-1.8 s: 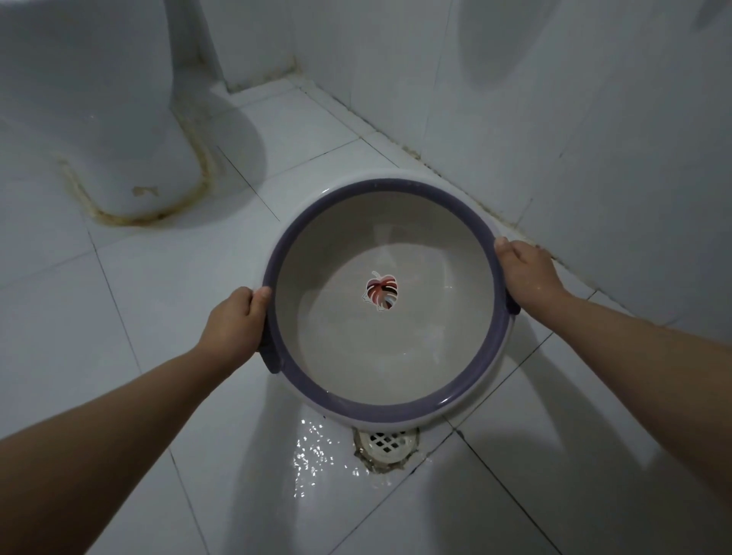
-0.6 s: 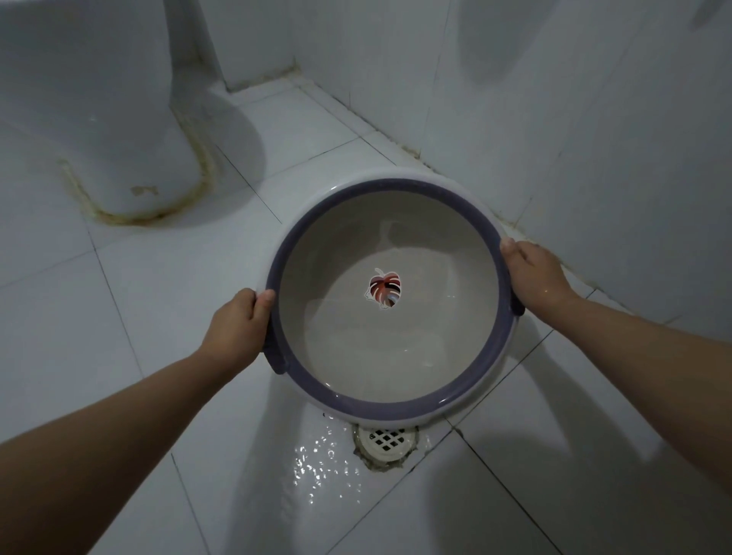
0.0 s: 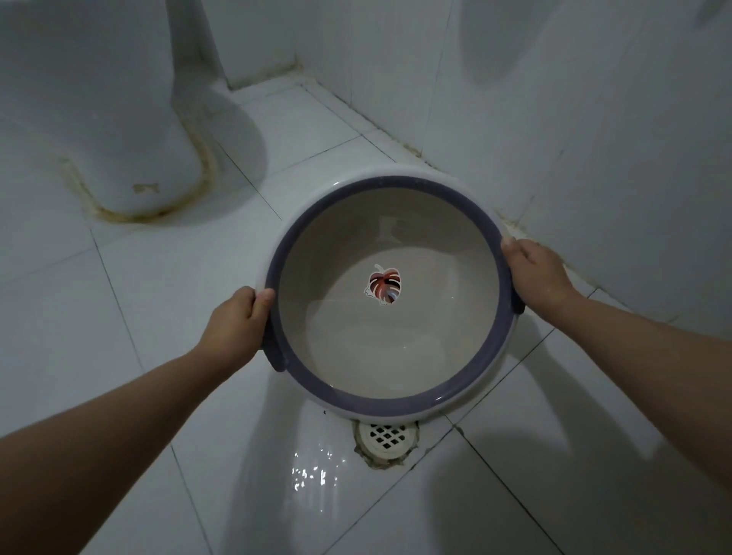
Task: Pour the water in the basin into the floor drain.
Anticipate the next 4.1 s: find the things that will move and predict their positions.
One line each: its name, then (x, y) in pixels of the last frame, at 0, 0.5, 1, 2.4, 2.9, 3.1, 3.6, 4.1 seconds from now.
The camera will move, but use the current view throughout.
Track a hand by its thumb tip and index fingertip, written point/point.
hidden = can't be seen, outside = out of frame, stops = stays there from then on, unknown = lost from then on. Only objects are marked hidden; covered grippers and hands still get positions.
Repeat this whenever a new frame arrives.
white basin with purple rim: (391, 294) (387, 296) (388, 295) (386, 301) (387, 308) (387, 309) (387, 305) (390, 304)
left hand: (269, 284)/(269, 311) (264, 289)/(264, 316) (264, 290)/(262, 317) (265, 309)/(258, 328) (272, 332)/(269, 329) (274, 334)/(273, 328) (271, 343)/(269, 335) (272, 355)/(270, 342)
right hand: (504, 235)/(506, 268) (501, 240)/(501, 273) (503, 240)/(505, 271) (503, 296)/(510, 284) (508, 304)/(520, 296) (508, 307)/(521, 298) (514, 299)/(523, 293) (515, 294)/(520, 282)

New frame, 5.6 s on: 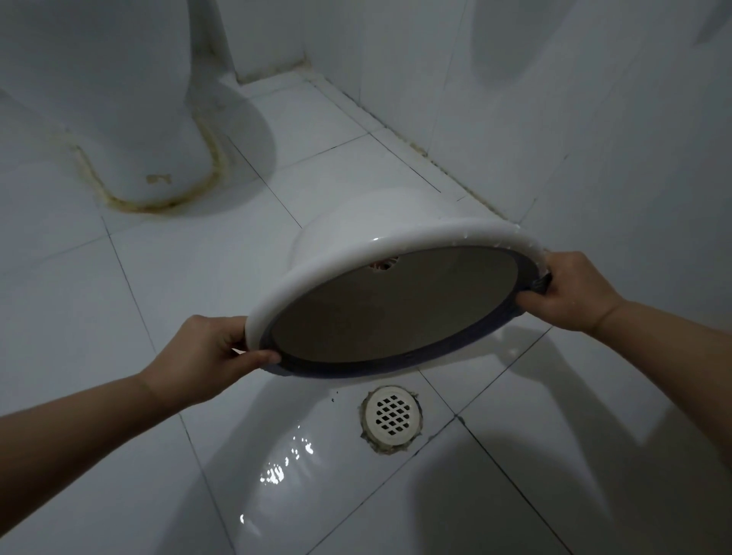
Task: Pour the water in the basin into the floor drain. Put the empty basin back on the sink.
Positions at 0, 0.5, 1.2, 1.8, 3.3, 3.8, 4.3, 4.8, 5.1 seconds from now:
white basin with purple rim: (396, 292) (399, 297) (360, 303) (327, 187) hidden hidden hidden hidden hidden
left hand: (274, 365)/(281, 351) (278, 346)/(276, 338) (236, 246)/(244, 262) (166, 88)/(184, 122) unknown
right hand: (511, 290)/(524, 282) (519, 289)/(529, 281) (461, 246)/(460, 246) (458, 126)/(452, 140) unknown

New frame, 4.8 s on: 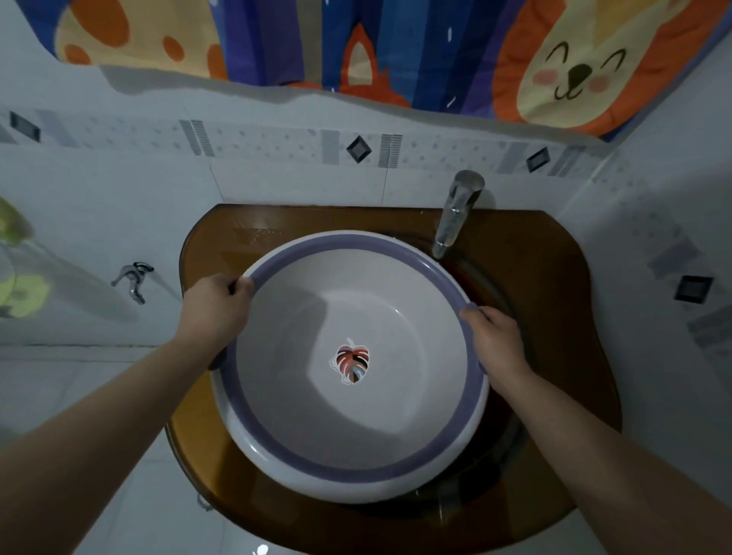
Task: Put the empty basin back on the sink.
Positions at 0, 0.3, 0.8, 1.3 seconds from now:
white basin with purple rim: (350, 365) (367, 355) (386, 350) (388, 352)
left hand: (243, 274)/(244, 299) (271, 275)/(273, 298) (300, 288)/(291, 301) (300, 297)/(291, 303)
right hand: (464, 312)/(456, 329) (469, 312)/(459, 326) (479, 314)/(482, 321) (479, 316)/(487, 324)

